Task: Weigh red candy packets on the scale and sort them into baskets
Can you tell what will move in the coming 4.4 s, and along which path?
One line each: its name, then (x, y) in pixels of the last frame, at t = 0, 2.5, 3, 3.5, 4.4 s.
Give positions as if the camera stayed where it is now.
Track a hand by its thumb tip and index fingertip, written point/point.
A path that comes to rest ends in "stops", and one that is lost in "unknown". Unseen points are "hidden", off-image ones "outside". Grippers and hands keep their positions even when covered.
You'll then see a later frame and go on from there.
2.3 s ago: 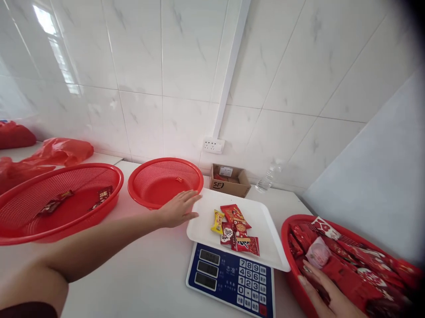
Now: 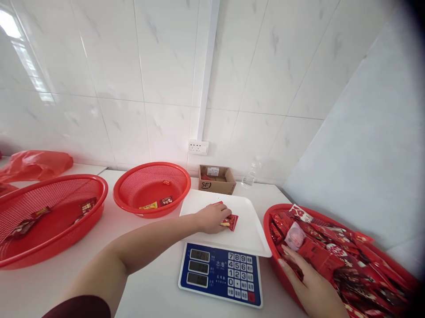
bunch of red snack packets: (229, 220) (153, 197) stops
small dark red candy packets: hidden hidden hidden (335, 254) (215, 208)
right hand: (281, 259)/(280, 249) (300, 254)/(297, 246) (339, 275)/(343, 254) (339, 261)/(337, 254) (224, 214)/(226, 214)

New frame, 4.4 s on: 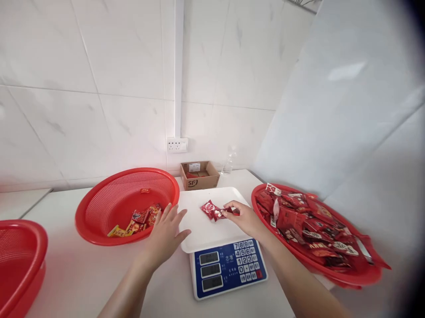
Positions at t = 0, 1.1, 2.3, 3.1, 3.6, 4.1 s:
red and white candy packet: (210, 209) (200, 207) stops
large plain red packet: (290, 220) (290, 220) (286, 218) (214, 226) (210, 226) (210, 226)
right hand: (224, 211)/(225, 210) (297, 217)/(295, 204) (296, 216)/(296, 210) (225, 217)/(218, 211) (223, 208)/(218, 201) (279, 212)/(276, 204)

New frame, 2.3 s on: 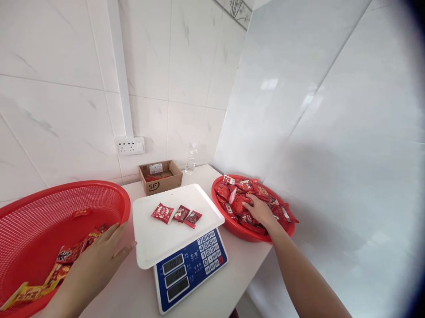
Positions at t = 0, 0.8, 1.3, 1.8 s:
large plain red packet: (239, 204) (175, 230) (172, 231) (172, 231)
right hand: (245, 201)/(246, 196) (186, 218)/(180, 214) (184, 209)/(179, 203) (233, 201)/(231, 194)

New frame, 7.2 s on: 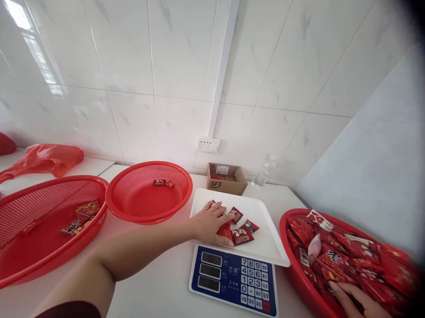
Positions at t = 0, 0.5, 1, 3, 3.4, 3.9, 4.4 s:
dark red candy packet: hidden hidden hidden hidden (336, 272) (229, 214) (229, 214)
left hand: (235, 248)/(234, 217) (213, 207)/(210, 198) (231, 229)/(228, 205) (182, 206)/(184, 194) (194, 211)/(194, 197) (192, 212)/(193, 199) (192, 214)/(194, 200)

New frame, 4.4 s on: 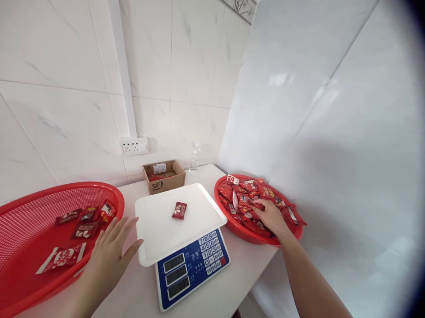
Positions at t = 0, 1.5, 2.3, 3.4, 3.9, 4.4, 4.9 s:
red candy packet: (258, 206) (196, 218) (188, 224) stops
red packet with yellow lettering: hidden hidden hidden hidden hidden (238, 202) (186, 207)
left hand: (138, 237)/(136, 220) (143, 245)/(144, 224) (145, 245)/(146, 225) (140, 243)/(140, 223) (142, 246)/(143, 225) stops
right hand: (254, 206)/(251, 203) (191, 217)/(190, 212) (188, 224)/(177, 219) (259, 203)/(258, 197) (263, 200)/(264, 196) (228, 202)/(227, 191) (176, 232)/(177, 210)

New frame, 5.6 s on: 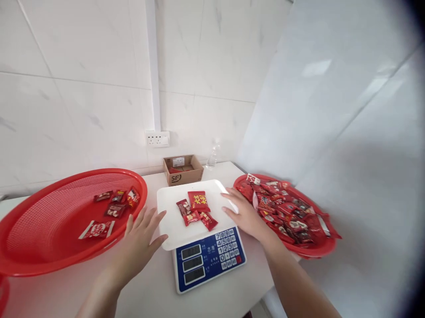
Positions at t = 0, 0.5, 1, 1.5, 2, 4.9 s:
red plastic basket: outside outside outside outside outside (12, 239)
red packet with round logo: hidden hidden (285, 212) (206, 219) (197, 222) (197, 222)
left hand: (164, 232)/(165, 213) (165, 232)/(166, 213) (166, 232)/(166, 213) (166, 235)/(168, 214) (167, 235)/(169, 215) outside/(25, 262)
right hand: (225, 208)/(221, 195) (276, 223)/(272, 217) (285, 210)/(281, 210) (214, 211)/(212, 211) (214, 218)/(210, 208) unknown

